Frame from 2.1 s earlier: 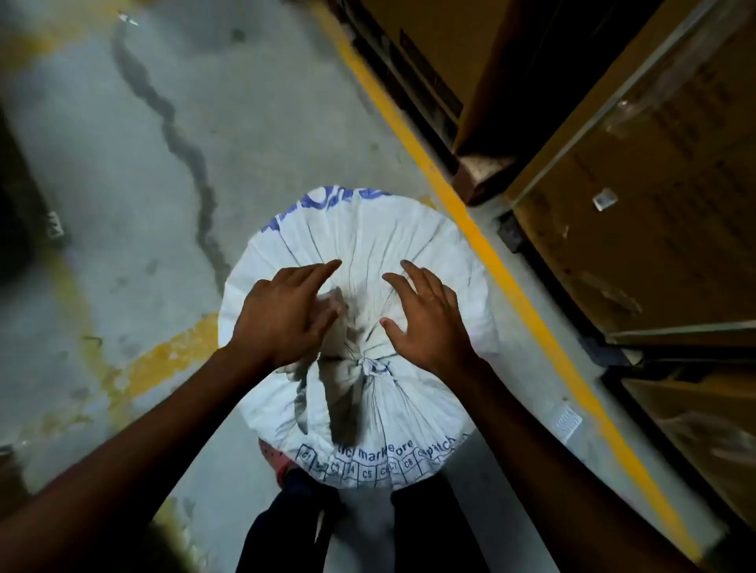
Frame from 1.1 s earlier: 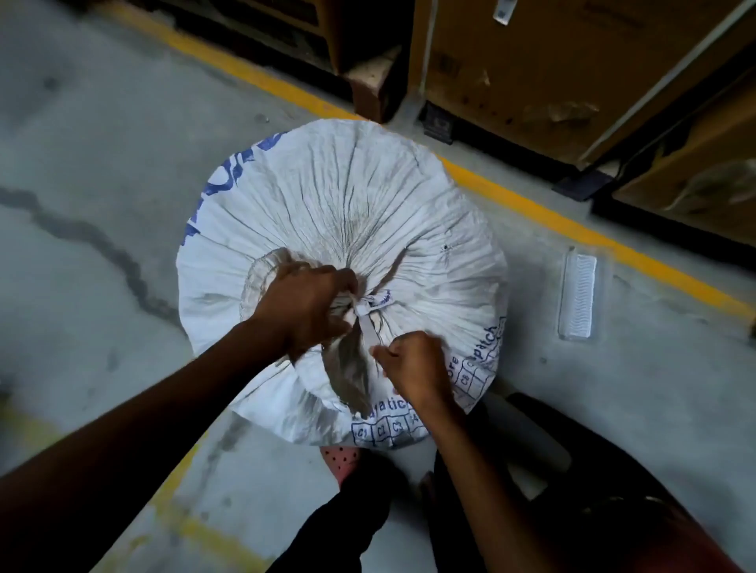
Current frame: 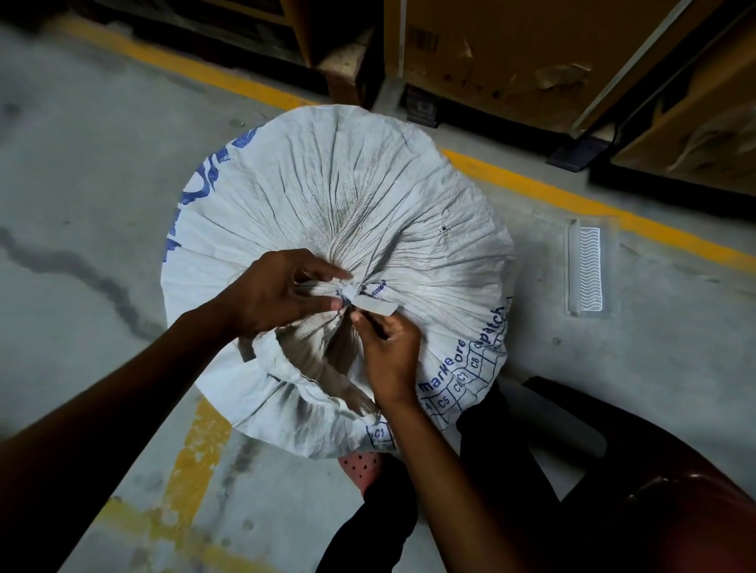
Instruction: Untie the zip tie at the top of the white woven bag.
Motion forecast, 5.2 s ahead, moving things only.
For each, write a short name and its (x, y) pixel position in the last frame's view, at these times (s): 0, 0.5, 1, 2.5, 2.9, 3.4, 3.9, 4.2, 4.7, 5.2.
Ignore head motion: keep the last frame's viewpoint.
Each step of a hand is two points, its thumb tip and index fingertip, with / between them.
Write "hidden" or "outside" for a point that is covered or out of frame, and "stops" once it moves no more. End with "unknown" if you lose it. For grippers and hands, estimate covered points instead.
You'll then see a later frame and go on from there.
white zip tie: (354, 295) (353, 293) (354, 280) (371, 277) (374, 281) (368, 277) (365, 270) (370, 274) (366, 289) (362, 276)
left hand: (342, 306)/(351, 275) (334, 302)/(341, 277) (344, 281)/(348, 264) (365, 274)/(366, 270) (367, 279)/(368, 277) (356, 273)/(358, 271) (359, 264)/(363, 265) (360, 265)/(359, 267) (354, 279)/(354, 279) (326, 262)/(332, 267)
right hand: (355, 316)/(355, 311) (348, 302)/(353, 300) (350, 290)/(352, 282) (369, 294)/(358, 289) (374, 300)/(363, 292) (369, 289)/(358, 290) (366, 286)/(367, 292) (378, 281)/(373, 296) (349, 317)/(368, 314) (374, 299)/(385, 306)

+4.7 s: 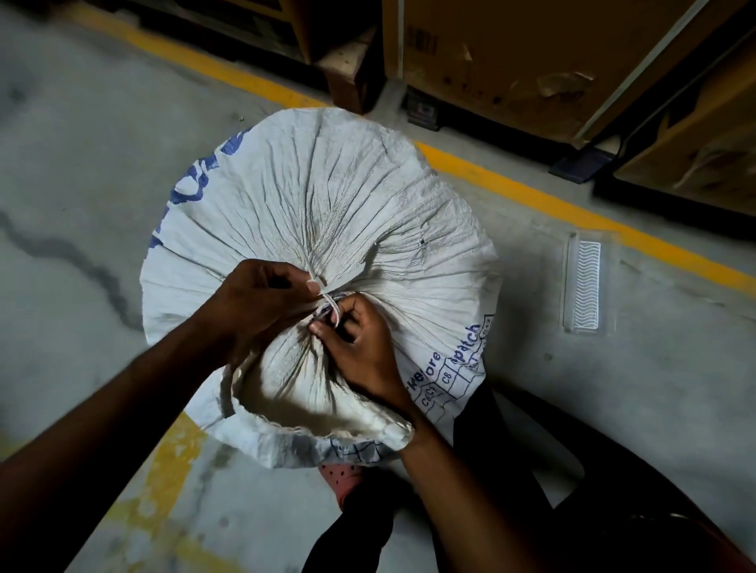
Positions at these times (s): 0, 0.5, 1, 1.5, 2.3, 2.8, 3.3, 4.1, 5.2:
white zip tie: (328, 300) (325, 286) (336, 276) (371, 313) (382, 290) (381, 299) (368, 339) (385, 344) hidden
left hand: (318, 289)/(319, 288) (288, 270)/(297, 274) (286, 272)/(289, 277) (276, 269)/(267, 262) (276, 288)/(288, 265) (274, 290)/(272, 289) (262, 307)/(213, 334) (234, 311)/(170, 342) (169, 387)/(162, 448)
right hand: (315, 326)/(334, 325) (341, 309)/(350, 317) (362, 294)/(366, 300) (397, 289)/(406, 267) (377, 292)/(376, 271) (372, 297)/(380, 277) (376, 327)/(396, 332) (368, 345)/(384, 346) (377, 454)/(377, 445)

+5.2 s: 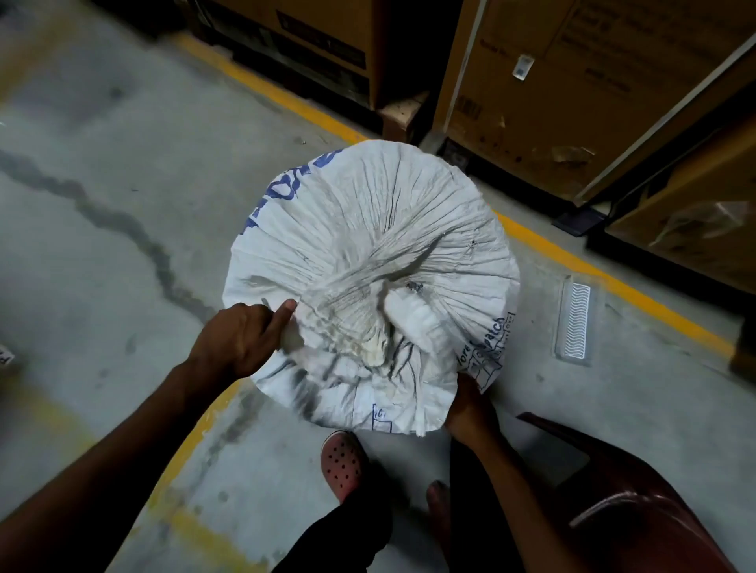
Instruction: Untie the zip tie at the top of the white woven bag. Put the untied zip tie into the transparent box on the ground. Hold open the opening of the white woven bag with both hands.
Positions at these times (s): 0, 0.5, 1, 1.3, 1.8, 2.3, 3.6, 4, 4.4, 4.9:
white zip tie: hidden (297, 442) (368, 387) (479, 302) (613, 260) (620, 301) hidden hidden hidden hidden
left hand: (293, 301)/(274, 349) (250, 341)/(240, 385) (291, 308)/(310, 307) (425, 237)/(437, 230) (605, 224)/(632, 197) (624, 275)/(632, 270) (579, 305)/(588, 304) (571, 280)/(582, 271) (553, 245)/(572, 210) (452, 204)/(454, 149)
right hand: (425, 384)/(422, 382) (377, 431)/(381, 438) (426, 340)/(440, 350) (537, 248)/(535, 243) (625, 242)/(640, 232) (646, 312)/(644, 286) unknown

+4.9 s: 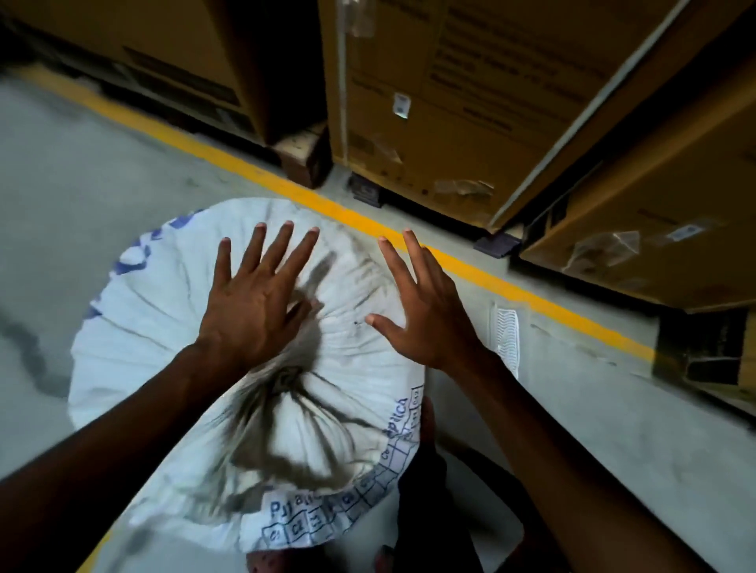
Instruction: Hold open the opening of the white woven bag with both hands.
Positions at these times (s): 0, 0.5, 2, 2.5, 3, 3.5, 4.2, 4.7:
white woven bag: (254, 376) (254, 376) (238, 385) (235, 385) (240, 379) (241, 378) (247, 373) (243, 379)
left hand: (314, 297)/(308, 231) (232, 384)/(203, 321) (213, 362)/(203, 363) (135, 348)/(201, 374) (149, 335)/(127, 303) (259, 378)/(226, 371) (238, 378)/(243, 364) (156, 378)/(207, 354)
right hand: (366, 316)/(387, 240) (307, 391)/(253, 321) (268, 436)/(251, 430) (273, 308)/(270, 311) (268, 273)/(269, 258) (264, 286)/(244, 288) (308, 368)/(287, 369) (328, 393)/(321, 392)

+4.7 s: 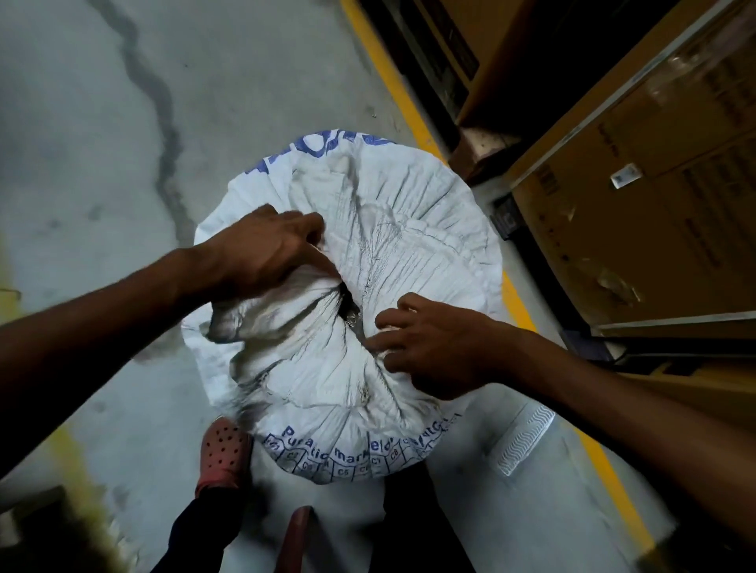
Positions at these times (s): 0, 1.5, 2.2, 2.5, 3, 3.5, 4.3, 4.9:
white woven bag: (345, 305) (343, 302) (343, 304) (346, 303) (347, 303) (346, 305) (353, 307) (365, 294)
left hand: (299, 258)/(340, 266) (323, 357)/(327, 345) (331, 394)/(345, 306) (294, 400)/(311, 298) (301, 296)/(284, 238) (321, 315)/(344, 291) (339, 328)/(335, 234) (268, 302)/(277, 198)
right hand: (418, 372)/(409, 366) (403, 303)/(412, 297) (432, 312)/(426, 298) (454, 280)/(447, 284) (467, 311)/(468, 299) (430, 346)/(407, 323) (436, 305)/(445, 302) (483, 303)/(497, 221)

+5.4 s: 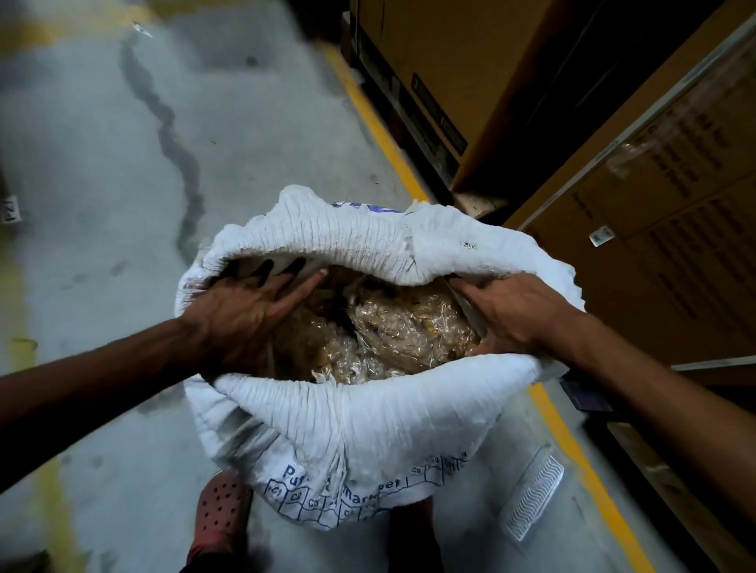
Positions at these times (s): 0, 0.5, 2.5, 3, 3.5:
white woven bag: (372, 352) (363, 361) (363, 344) (367, 341) (357, 347)
left hand: (285, 363)/(314, 265) (366, 292)/(402, 268) unknown
right hand: (462, 353)/(449, 270) (417, 404)/(394, 373) (466, 375)/(441, 379) (468, 378)/(474, 297) (430, 349)/(425, 254)

